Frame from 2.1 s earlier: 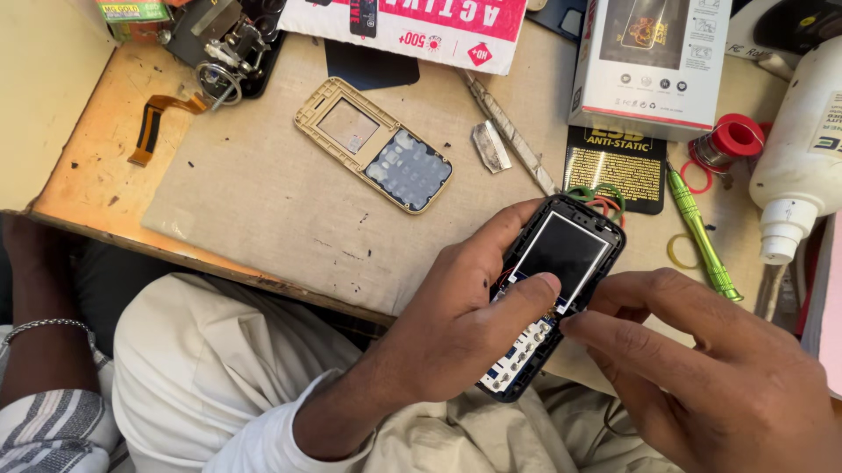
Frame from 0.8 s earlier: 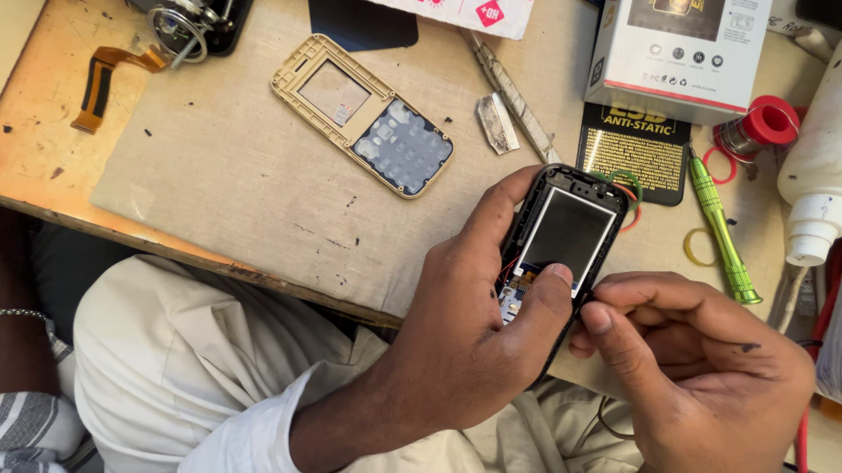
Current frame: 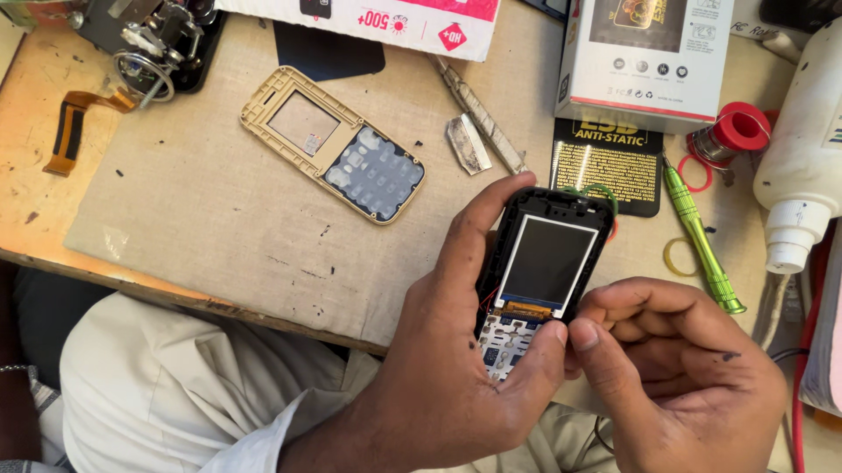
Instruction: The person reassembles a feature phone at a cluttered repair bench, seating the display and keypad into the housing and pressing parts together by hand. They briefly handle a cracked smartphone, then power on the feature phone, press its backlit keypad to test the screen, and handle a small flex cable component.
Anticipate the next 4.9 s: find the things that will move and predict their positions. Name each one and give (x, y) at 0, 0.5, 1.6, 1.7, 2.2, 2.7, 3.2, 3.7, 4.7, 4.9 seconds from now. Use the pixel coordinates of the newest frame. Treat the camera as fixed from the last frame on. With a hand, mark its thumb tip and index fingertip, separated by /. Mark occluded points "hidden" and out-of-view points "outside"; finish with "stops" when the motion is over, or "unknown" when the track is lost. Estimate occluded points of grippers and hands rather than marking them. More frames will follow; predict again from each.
black feature phone without front cover: (537, 297) (522, 308) (555, 321) (554, 319) (521, 317) (507, 321) (514, 323) (518, 325) (522, 315) (523, 316)
left hand: (556, 336)/(521, 173) (539, 344)/(495, 184) (561, 369)/(540, 201) (565, 374)/(538, 206) (546, 347)/(513, 210) (536, 348)/(507, 199) (540, 355)/(517, 204) (536, 352)/(521, 206) (549, 345)/(521, 202) (551, 342)/(527, 206)
right hand: (584, 326)/(600, 298) (570, 335)/(569, 324) (605, 346)/(602, 352) (604, 345)/(603, 352) (581, 359)/(586, 340) (558, 372)/(559, 354) (561, 376)/(570, 353) (570, 371)/(563, 356) (574, 358)/(574, 346) (576, 360)/(578, 343)

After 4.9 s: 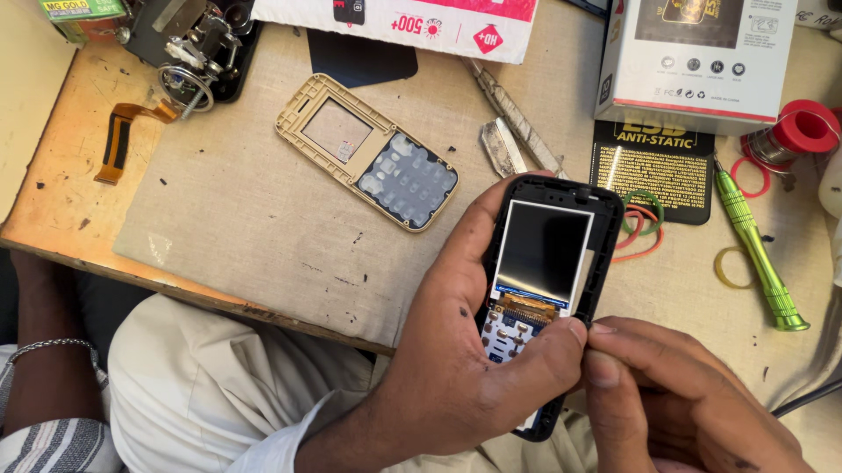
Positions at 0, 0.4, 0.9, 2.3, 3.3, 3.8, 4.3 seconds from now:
black feature phone without front cover: (545, 306) (562, 307) (571, 307) (582, 322) (586, 325) (564, 310) (568, 306)
left hand: (575, 330)/(550, 189) (566, 338)/(567, 192) (572, 337)/(580, 195) (611, 376)/(614, 211) (605, 374)/(625, 229) (580, 344)/(598, 205) (581, 344)/(596, 202)
right hand: (602, 356)/(604, 338) (610, 365)/(626, 336) (612, 379)/(632, 334) (619, 359)/(762, 229) (604, 371)/(776, 258) (586, 369)/(636, 328) (569, 384)/(612, 324)

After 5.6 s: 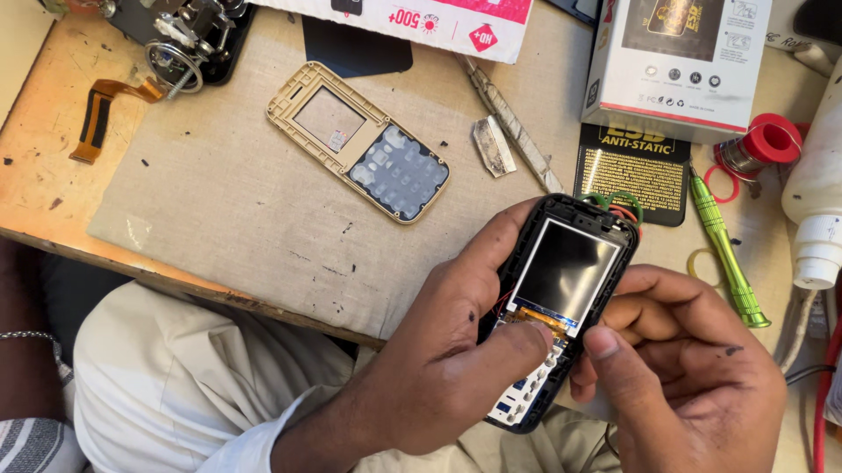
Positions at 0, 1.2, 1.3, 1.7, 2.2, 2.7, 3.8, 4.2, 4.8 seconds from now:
black feature phone without front cover: (555, 314) (540, 309) (540, 312) (484, 266) (483, 282) (469, 295) (476, 282) (480, 287) (470, 250)
left hand: (548, 332)/(584, 218) (549, 350)/(561, 219) (549, 352)/(566, 223) (512, 303)/(484, 192) (518, 323)/(485, 220) (488, 324)/(477, 234) (509, 301)/(480, 229) (519, 308)/(500, 253) (459, 219)/(477, 164)
right hand: (602, 335)/(612, 280) (560, 368)/(603, 299) (560, 371)/(604, 304) (531, 380)/(543, 323) (516, 369)/(510, 341) (498, 376)/(500, 347) (524, 385)/(512, 328) (541, 379)/(531, 326) (517, 344)/(488, 311)

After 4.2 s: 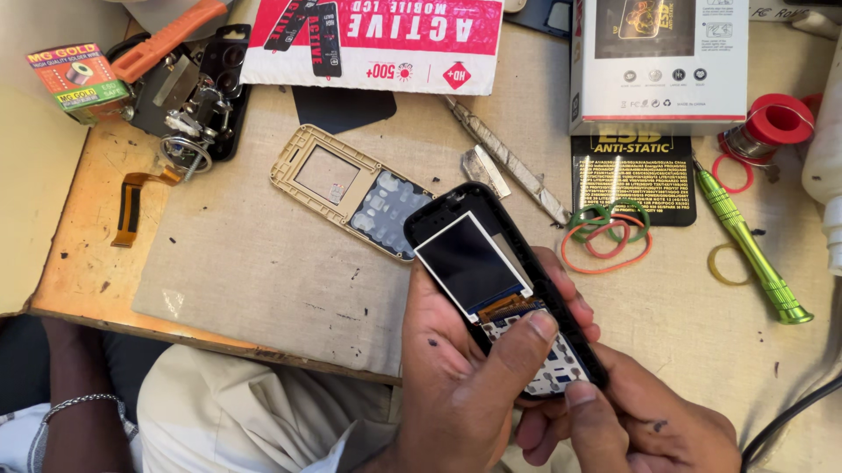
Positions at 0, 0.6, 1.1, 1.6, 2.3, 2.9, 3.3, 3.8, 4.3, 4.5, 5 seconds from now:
black feature phone without front cover: (507, 296) (491, 261) (476, 221) (523, 242) (307, 212) (198, 243) (209, 255) (240, 227) (269, 225) (267, 227) (277, 226)
white anti-static screen protector box: (659, 53) (659, 53) (659, 53) (659, 53) (659, 53) (659, 53) (659, 53) (659, 53) outside outside outside
left hand: (542, 315)/(517, 261) (469, 235)/(481, 178) (383, 192)/(469, 143) (447, 254)/(491, 135) (307, 235)/(304, 179) (217, 259)/(191, 207) (234, 270)/(212, 227) (265, 237)/(245, 198) (306, 233)/(279, 188) (305, 236)/(275, 187) (312, 233)/(288, 192)
right hand: (586, 383)/(568, 328) (556, 348)/(522, 318) (489, 311)/(495, 215) (592, 316)/(546, 216) (580, 151)/(566, 93) (552, 112)/(534, 85) (668, 33)/outside (397, 6)/outside outside outside outside

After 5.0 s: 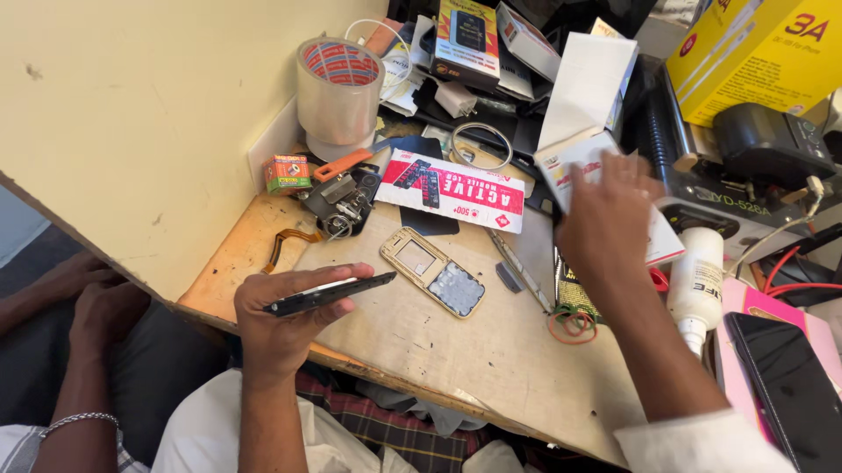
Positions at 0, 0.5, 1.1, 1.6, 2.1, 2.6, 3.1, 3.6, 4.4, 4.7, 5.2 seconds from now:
black feature phone without front cover: (329, 293) (386, 276) (478, 316) (490, 317) (497, 315) (497, 316) (495, 317) (500, 318) (496, 322) (497, 325) (523, 308)
white anti-static screen protector box: (609, 200) (585, 230) stops
black phone battery: hidden hidden (639, 382) (556, 349) (510, 350) (504, 352) (502, 351) (500, 352) (498, 352) (501, 361) hidden
left hand: (352, 304)/(344, 271) (402, 279)/(399, 262) (503, 315)/(499, 321) (512, 313)/(504, 328) (518, 306)/(518, 312) (515, 304)/(513, 313) (513, 302)/(511, 319) (504, 323)/(515, 321) (499, 336)/(509, 326) (500, 339)/(510, 322) (505, 310)/(523, 288)
right hand: (583, 208)/(577, 166) (550, 165)/(552, 156) (666, 388)/(633, 349) (596, 365)/(574, 345) (539, 350)/(529, 326) (525, 356)/(514, 336) (520, 361)/(510, 330) (520, 363)/(509, 326) (516, 375)/(509, 324) (488, 395)/(512, 323) (530, 361)/(531, 301)

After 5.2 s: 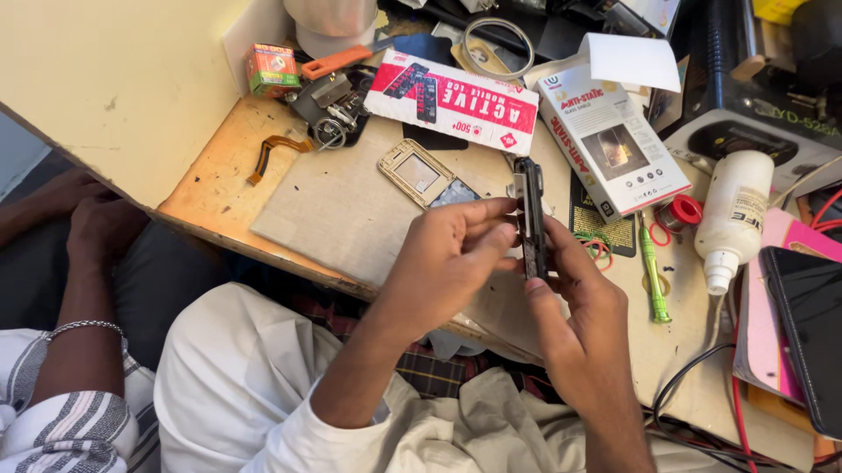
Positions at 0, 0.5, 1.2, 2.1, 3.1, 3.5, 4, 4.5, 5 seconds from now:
black feature phone without front cover: (531, 226) (570, 248) (580, 263) (578, 262) (589, 252) (583, 249) (541, 252) (527, 265) (522, 270)
left hand: (512, 227)/(533, 205) (556, 249)/(548, 219) (556, 286)/(564, 234) (552, 280)/(561, 248) (567, 311)/(554, 217) unknown
right hand: (534, 282)/(541, 220) (593, 283)/(562, 240) (593, 300)/(571, 253) (582, 300)/(566, 256) (594, 291)/(579, 247) (586, 289)/(567, 244) (564, 291)/(555, 242) (550, 304)/(543, 250) (545, 307)/(536, 254)

